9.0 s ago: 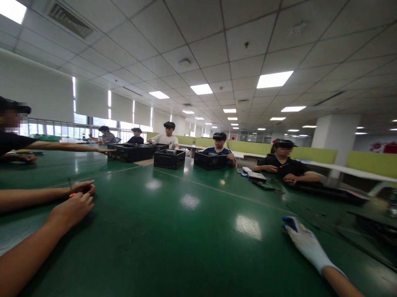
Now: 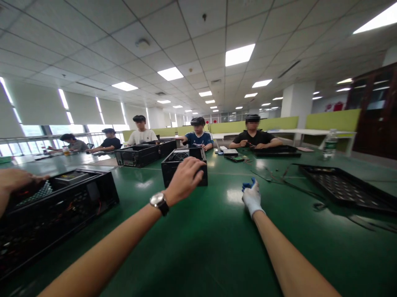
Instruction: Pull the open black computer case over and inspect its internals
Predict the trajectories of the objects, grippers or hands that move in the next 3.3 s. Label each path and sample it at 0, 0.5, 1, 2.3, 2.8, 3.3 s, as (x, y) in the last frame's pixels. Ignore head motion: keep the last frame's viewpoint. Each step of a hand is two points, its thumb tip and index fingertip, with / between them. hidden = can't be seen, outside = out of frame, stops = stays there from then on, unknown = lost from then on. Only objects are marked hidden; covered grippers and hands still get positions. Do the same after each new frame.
open black computer case with blue fan: (184, 167) (185, 172) (186, 175) (191, 289) outside outside
right hand: (246, 189)/(252, 179) (239, 190)/(235, 181) (239, 186)/(234, 180) (270, 266)/(267, 257) unknown

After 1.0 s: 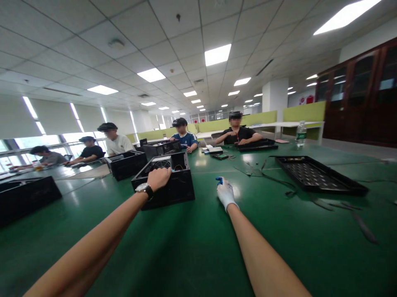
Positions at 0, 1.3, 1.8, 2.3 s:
open black computer case with blue fan: (165, 180) outside outside outside
left hand: (170, 179)/(168, 177) outside/(172, 250) outside/(149, 251) outside/(151, 233)
right hand: (220, 185)/(216, 179) (239, 263)/(238, 254) unknown

